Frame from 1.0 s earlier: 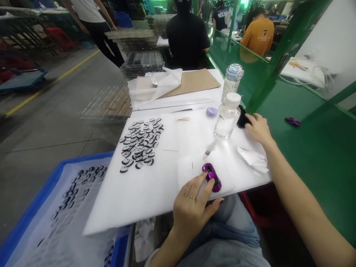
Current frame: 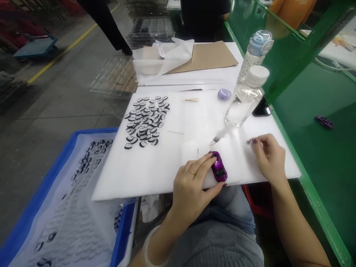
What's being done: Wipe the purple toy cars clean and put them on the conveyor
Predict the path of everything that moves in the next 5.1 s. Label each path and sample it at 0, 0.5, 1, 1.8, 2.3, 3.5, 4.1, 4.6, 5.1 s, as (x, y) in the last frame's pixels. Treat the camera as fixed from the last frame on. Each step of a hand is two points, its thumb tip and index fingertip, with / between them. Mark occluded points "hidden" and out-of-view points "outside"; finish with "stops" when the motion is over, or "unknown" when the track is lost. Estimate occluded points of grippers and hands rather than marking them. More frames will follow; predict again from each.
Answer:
purple toy car: (218, 167) (215, 167) (215, 169) (217, 171) (314, 140) (328, 168) stops
purple toy car: (324, 122) (324, 122) (324, 122) (324, 122) (324, 122) (324, 122) (248, 171) (213, 180) (219, 178)
white wiping cloth: (258, 148) (222, 164) (269, 138) (255, 135) stops
clear plastic syringe: (222, 133) (222, 133) (222, 133) (222, 133) (222, 133) (222, 133) (222, 133) (230, 139) (301, 175)
left hand: (220, 177)/(216, 159) (218, 177)/(214, 158) (218, 176)/(214, 158) (227, 180)/(213, 156) (220, 176)/(219, 166) outside (224, 179)/(221, 154) (219, 197)/(222, 168) (226, 191)/(222, 165)
right hand: (253, 141)/(251, 144) (221, 165)/(216, 166) (258, 137)/(262, 137) (247, 144)/(246, 137) (297, 140)/(302, 133) (321, 135)/(326, 132) (249, 169)/(239, 160) (217, 143)/(213, 149) (332, 174)/(275, 192)

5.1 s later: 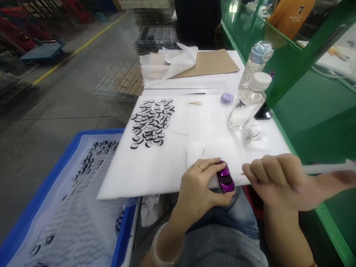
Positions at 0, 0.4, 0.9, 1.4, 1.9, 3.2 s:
purple toy car: (225, 177) (224, 176) (225, 177) (227, 176) (227, 177) (222, 169)
white wiping cloth: (256, 137) (256, 137) (256, 137) (256, 137) (256, 137) (279, 140)
clear plastic syringe: (303, 170) (269, 163) (270, 171) (276, 186) (268, 184) (225, 135)
left hand: (230, 191)/(227, 166) (230, 188)/(227, 166) (230, 188)/(226, 166) (235, 189)/(225, 165) (240, 188)/(226, 168) unknown
right hand: (330, 167)/(279, 188) (302, 150)/(268, 176) (312, 163)/(267, 182) (337, 192)/(276, 196) (299, 164)/(263, 189) (304, 128)/(297, 133)

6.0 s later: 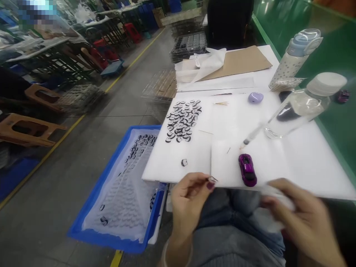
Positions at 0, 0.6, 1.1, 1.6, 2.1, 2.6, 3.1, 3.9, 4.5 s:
purple toy car: (248, 170) (248, 170) (248, 170) (248, 170) (248, 170) (249, 169) (249, 169) (253, 169) (327, 167)
white wiping cloth: (273, 206) (256, 213) (249, 195) (251, 203) (276, 181) (272, 180) (270, 179) (305, 175) (307, 153)
black-edged clear toy windshield: (212, 180) (237, 196) (233, 199) (238, 197) (251, 177) (249, 173) (249, 173) (254, 174) hidden
left hand: (210, 181)/(207, 178) (239, 204)/(244, 193) (231, 200)/(235, 188) (237, 200)/(238, 189) (250, 180)/(253, 172) (244, 174)/(249, 165) (244, 174)/(249, 165) (258, 187)/(255, 172) (248, 181)/(249, 172)
right hand: (266, 198)/(261, 197) (238, 198)/(243, 209) (248, 200)/(240, 195) (257, 212)/(247, 209) (264, 174)/(261, 175) (260, 175)/(260, 176) (259, 174)/(260, 178) (290, 160)/(294, 159) (317, 173)/(328, 159)

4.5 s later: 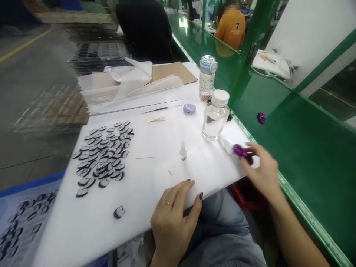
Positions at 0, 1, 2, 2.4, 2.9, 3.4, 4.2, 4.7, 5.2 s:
purple toy car: (243, 154) (295, 185) (295, 185) (295, 185) hidden hidden hidden hidden hidden
purple toy car: (261, 117) (244, 136) (194, 190) (193, 189) (195, 189) (195, 188) (195, 187) (198, 195) (197, 188)
clear plastic syringe: (183, 151) (183, 151) (201, 167) (226, 163) (229, 166) (233, 188) (201, 144) (202, 148) (202, 148)
short thin needle: (170, 172) (170, 172) (170, 172) (170, 172) (170, 172) (170, 172) (170, 172) (166, 175) (183, 179)
left hand: (195, 194)/(194, 185) (204, 196)/(192, 179) (200, 198)/(195, 176) (201, 196)/(195, 176) (201, 197)/(195, 176) (203, 197)/(195, 177) (201, 196)/(195, 177) (203, 194)/(193, 184) (203, 195)/(195, 180)
right hand: (241, 159)/(244, 146) (245, 143)/(248, 130) (214, 169)/(196, 173) (245, 147)/(229, 178) (246, 154)/(227, 177) (244, 198)/(232, 199) (208, 151)/(203, 162) (171, 171)/(165, 179) (191, 182)/(177, 184)

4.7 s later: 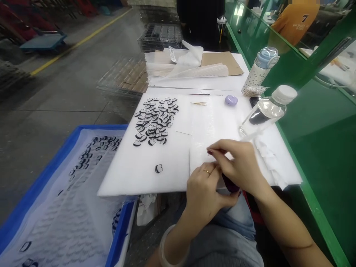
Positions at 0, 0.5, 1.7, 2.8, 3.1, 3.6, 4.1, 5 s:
purple toy car: (231, 182) (231, 176) (227, 169) stops
white wiping cloth: (271, 159) (271, 159) (273, 161) (280, 173) (232, 176) (225, 178) (258, 181) (243, 179)
black-edged clear toy windshield: (159, 168) (159, 168) hidden (224, 177) (225, 181) (221, 183) (222, 185) (228, 173)
short thin needle: (208, 153) (236, 160) (206, 154) stops
left hand: (232, 184)/(226, 171) (232, 184)/(229, 168) (154, 170)/(164, 164) (224, 179)/(228, 172) (225, 182)/(226, 174) (226, 185)/(223, 174) (225, 189)/(224, 178) (222, 174)/(226, 165)
right hand: (215, 151)/(210, 156) (242, 166)/(239, 161) (274, 141)/(277, 149) (284, 161)/(288, 165) (238, 180)/(234, 178) (236, 187)/(229, 183) (264, 179)/(257, 179) (236, 175)/(237, 174)

